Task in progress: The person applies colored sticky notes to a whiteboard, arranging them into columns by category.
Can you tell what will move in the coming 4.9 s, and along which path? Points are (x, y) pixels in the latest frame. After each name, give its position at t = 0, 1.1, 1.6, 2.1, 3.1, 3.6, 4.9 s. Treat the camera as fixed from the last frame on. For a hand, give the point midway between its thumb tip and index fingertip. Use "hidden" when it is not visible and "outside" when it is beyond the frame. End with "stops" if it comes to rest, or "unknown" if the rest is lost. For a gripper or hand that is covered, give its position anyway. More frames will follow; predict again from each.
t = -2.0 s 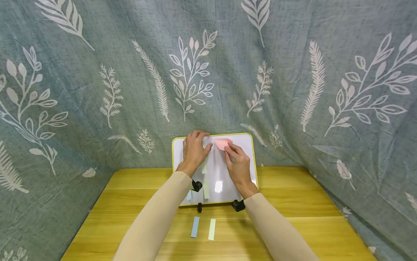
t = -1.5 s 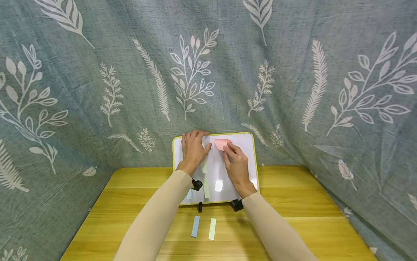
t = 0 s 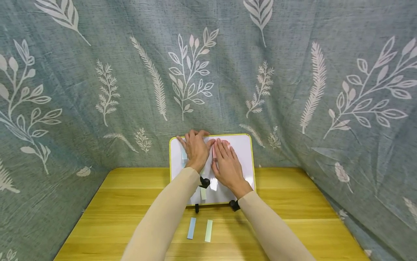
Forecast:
left hand: (216, 137) (216, 140) (213, 145) (221, 166) (245, 219) (258, 232) (261, 229)
right hand: (219, 151) (233, 151) (242, 163) (249, 178) (263, 220) (263, 228) (266, 222)

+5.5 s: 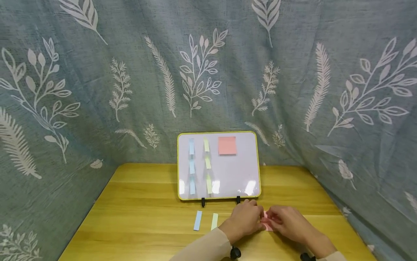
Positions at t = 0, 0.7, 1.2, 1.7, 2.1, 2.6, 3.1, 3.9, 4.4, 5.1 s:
pink square sticky note: (267, 220) (268, 213) (269, 208) (269, 205) (270, 204) (272, 201) (277, 188) (256, 168) (246, 163) (233, 161)
left hand: (267, 219) (267, 216) (267, 214) (267, 211) (269, 214) (271, 213) (270, 216) (268, 218) (255, 201) (225, 159)
right hand: (270, 217) (271, 207) (272, 201) (272, 197) (274, 195) (278, 192) (282, 182) (262, 168) (252, 167) (239, 167)

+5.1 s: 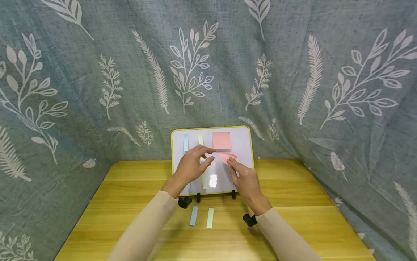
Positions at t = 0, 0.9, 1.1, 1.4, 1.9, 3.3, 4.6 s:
left hand: (219, 155) (215, 139) stops
right hand: (233, 163) (226, 161) (226, 161) (226, 160) (226, 161) (222, 163) (229, 165)

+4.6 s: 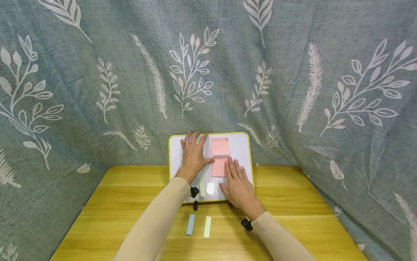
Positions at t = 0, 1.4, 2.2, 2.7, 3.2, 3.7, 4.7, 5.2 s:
left hand: (215, 146) (198, 154) (206, 171) (215, 182) (227, 194) (245, 210) (260, 222) (261, 216)
right hand: (227, 171) (244, 177) (258, 220) (261, 226) (263, 222) (263, 219) (264, 215) (266, 204)

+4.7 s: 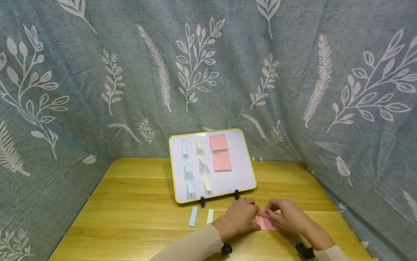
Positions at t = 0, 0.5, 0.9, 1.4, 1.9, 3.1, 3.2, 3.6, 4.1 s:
pink square sticky note: (265, 216) (267, 208) (268, 207) (268, 202) (270, 182) (230, 178) (229, 178) (225, 177) (224, 177)
left hand: (263, 217) (265, 211) (264, 222) (263, 223) (263, 223) (232, 188) (230, 186) (223, 183) (225, 184)
right hand: (267, 211) (269, 200) (270, 198) (273, 193) (276, 175) (239, 182) (238, 182) (233, 180) (231, 180)

